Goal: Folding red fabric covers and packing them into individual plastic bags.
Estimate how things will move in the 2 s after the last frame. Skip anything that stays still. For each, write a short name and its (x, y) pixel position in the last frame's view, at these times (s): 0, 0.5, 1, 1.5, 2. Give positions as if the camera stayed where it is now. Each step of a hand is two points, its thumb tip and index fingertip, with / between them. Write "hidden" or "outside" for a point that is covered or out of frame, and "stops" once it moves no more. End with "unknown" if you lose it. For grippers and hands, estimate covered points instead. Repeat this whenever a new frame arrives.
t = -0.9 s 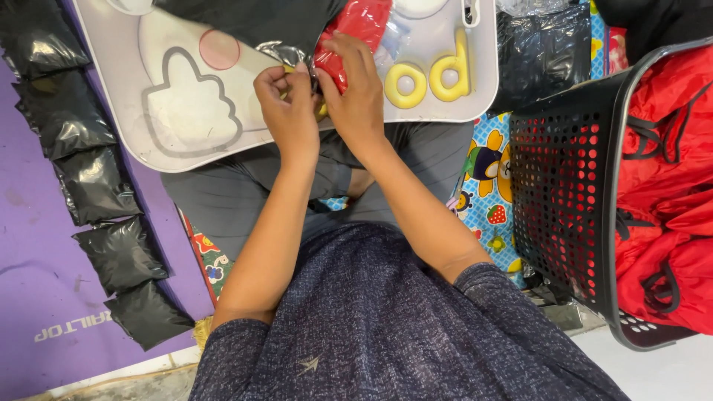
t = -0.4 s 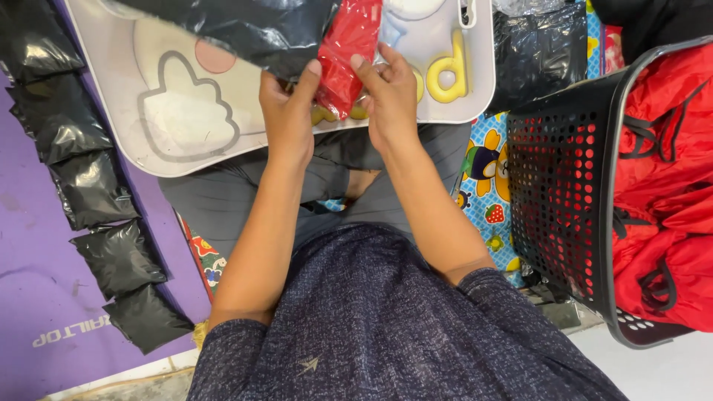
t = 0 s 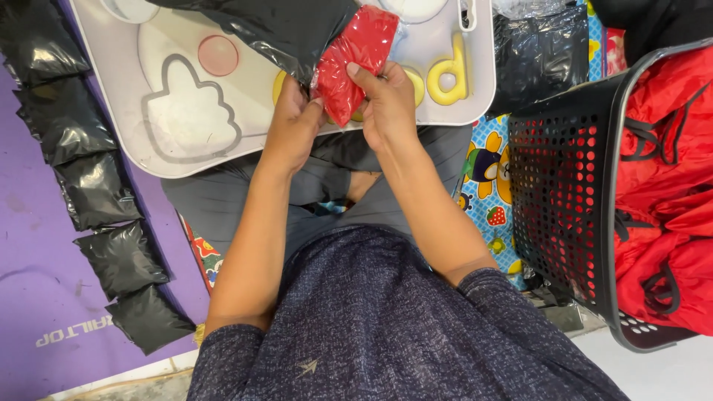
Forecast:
black plastic mailer bag: (278, 25) (301, 19) (309, 20) (290, 24) (226, 40)
left hand: (321, 106)/(320, 63) (317, 99)/(302, 69) (315, 103)/(314, 86) (322, 122)/(326, 109) (343, 0)/(334, 11)
right hand: (358, 71)/(365, 62) (361, 69)/(365, 68) (356, 68)/(354, 61) (357, 68)/(365, 66) (342, 93)/(357, 58)

